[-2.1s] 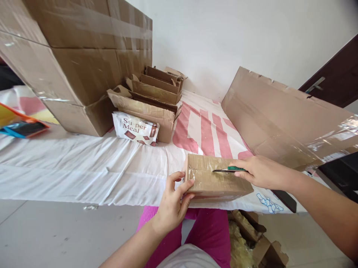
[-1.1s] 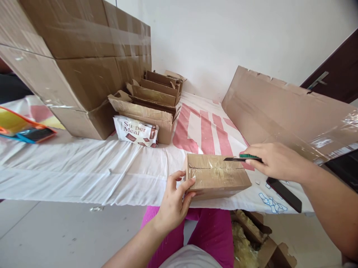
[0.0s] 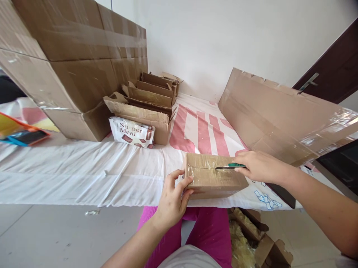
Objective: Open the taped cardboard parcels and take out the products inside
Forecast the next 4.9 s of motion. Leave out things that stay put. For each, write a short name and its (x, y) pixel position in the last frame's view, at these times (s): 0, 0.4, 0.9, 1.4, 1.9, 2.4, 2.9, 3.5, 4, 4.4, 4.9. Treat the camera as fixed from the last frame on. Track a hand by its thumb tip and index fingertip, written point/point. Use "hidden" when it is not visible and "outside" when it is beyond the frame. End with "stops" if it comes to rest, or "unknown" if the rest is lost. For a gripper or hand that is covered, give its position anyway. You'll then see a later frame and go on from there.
green utility knife: (234, 166) (238, 166) (245, 165) (232, 170) (273, 177) (238, 194) (238, 191) (240, 194) stops
left hand: (187, 188)/(191, 178) (188, 188)/(192, 178) (190, 186)/(195, 178) (191, 185)/(195, 169) (186, 185)/(201, 181) (185, 188)/(182, 168) (180, 182)/(182, 166) (167, 176)/(165, 169) (196, 224)/(197, 223) (195, 222)/(196, 221) (181, 206)/(183, 202)

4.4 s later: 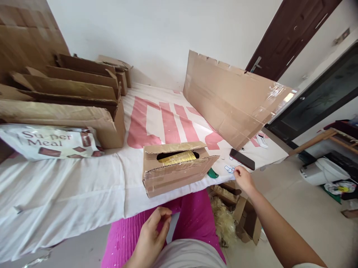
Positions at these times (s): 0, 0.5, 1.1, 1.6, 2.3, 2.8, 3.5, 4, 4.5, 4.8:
small taped cardboard parcel: (176, 168) (176, 168) (182, 173) (183, 174) (185, 172) (163, 172) (165, 171) (158, 173) stops
yellow snack box: (177, 158) (177, 158) (177, 158) (177, 158) (181, 165) (194, 121) hidden hidden (195, 156) (195, 156)
left hand: (169, 217)/(171, 215) (145, 209)/(147, 205) (152, 198)/(167, 191) (151, 202)/(166, 195) (147, 203)/(164, 193) (108, 205)/(122, 194) (117, 177)/(112, 165) (115, 179)/(120, 166) stops
right hand: (234, 169)/(234, 172) (234, 166)/(233, 166) (224, 150)/(223, 147) (194, 158)/(189, 155) (186, 171)/(175, 155) (207, 136)/(213, 123) (201, 164)/(198, 155) (167, 163)/(163, 156) (150, 157)/(151, 165) (167, 163)/(166, 171)

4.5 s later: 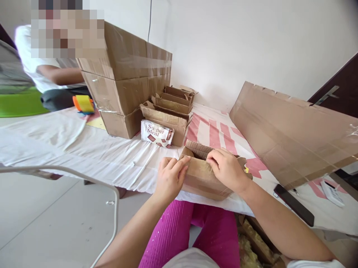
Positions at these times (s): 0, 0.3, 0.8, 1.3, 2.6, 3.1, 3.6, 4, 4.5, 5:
small taped cardboard parcel: (208, 173) (207, 175) (210, 173) (210, 173) (210, 174) (210, 173) (213, 175) (212, 176) (215, 177) (216, 182)
left hand: (185, 165)/(189, 157) (186, 164)/(189, 157) (188, 165)/(190, 158) (196, 173)/(190, 159) (197, 178)/(190, 161) (196, 176)/(188, 161) (199, 178)/(192, 164) (200, 180)/(191, 164) (200, 181)/(193, 165) (190, 177)/(193, 172)
right hand: (209, 158)/(209, 164) (220, 167)/(218, 173) (237, 179)/(244, 172) (214, 169)/(213, 160) (219, 170)/(222, 167) (222, 175)/(219, 179) (232, 182)/(230, 186) (245, 180)/(243, 179) (258, 158)/(264, 163) (230, 176)/(231, 177)

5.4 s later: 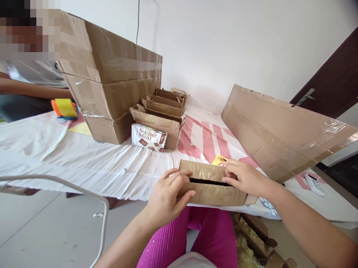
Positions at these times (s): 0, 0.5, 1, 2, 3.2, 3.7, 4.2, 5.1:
small taped cardboard parcel: (211, 185) (210, 190) (214, 194) (213, 194) (214, 195) (205, 180) (207, 179) (212, 182)
left hand: (191, 190)/(190, 187) (188, 197)/(187, 197) (190, 201)/(190, 200) (191, 199)/(190, 198) (186, 196)/(186, 190) (181, 180)/(179, 176) (182, 179)/(180, 175) (193, 179)/(192, 174)
right hand: (223, 177)/(231, 179) (218, 173)/(215, 179) (235, 180)/(235, 185) (215, 178)/(209, 183) (251, 160)/(250, 160) (253, 235)/(253, 239) (249, 264)/(246, 265) (228, 212)/(226, 208)

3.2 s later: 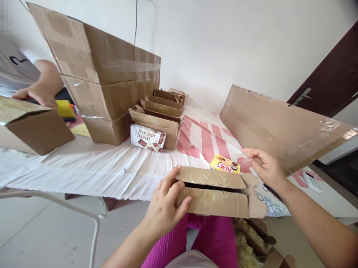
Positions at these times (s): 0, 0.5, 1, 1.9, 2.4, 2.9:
small taped cardboard parcel: (213, 192) (204, 178) (206, 177) (211, 180) (208, 179) (208, 179)
left hand: (185, 194)/(185, 188) (181, 179)/(178, 174) (182, 178)/(179, 173) (193, 177)/(191, 173) (191, 179)/(190, 175) (193, 178)/(191, 172)
right hand: (249, 158)/(248, 158) (252, 232)/(252, 236) (249, 261)/(246, 262) (227, 210)/(225, 205) (210, 187)/(205, 187) (217, 167)/(216, 171)

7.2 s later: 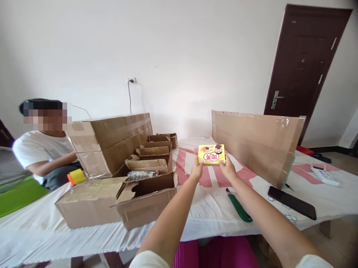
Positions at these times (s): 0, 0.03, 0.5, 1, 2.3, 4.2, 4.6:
small taped cardboard parcel: (148, 201) (148, 201) (148, 201) (153, 192) (158, 167) stops
yellow snack box: (211, 154) (211, 153) (202, 178) (195, 185) (190, 186) (150, 172) (150, 172)
sealed cardboard parcel with yellowish tape: (91, 202) (91, 202) (91, 202) (91, 202) (91, 202) (133, 197) (190, 196)
right hand: (220, 161)/(222, 155) (219, 160)/(221, 154) (210, 172)/(209, 177) (204, 181)/(205, 182) (199, 186)/(200, 183) (194, 194)/(193, 188) (215, 197)/(207, 196)

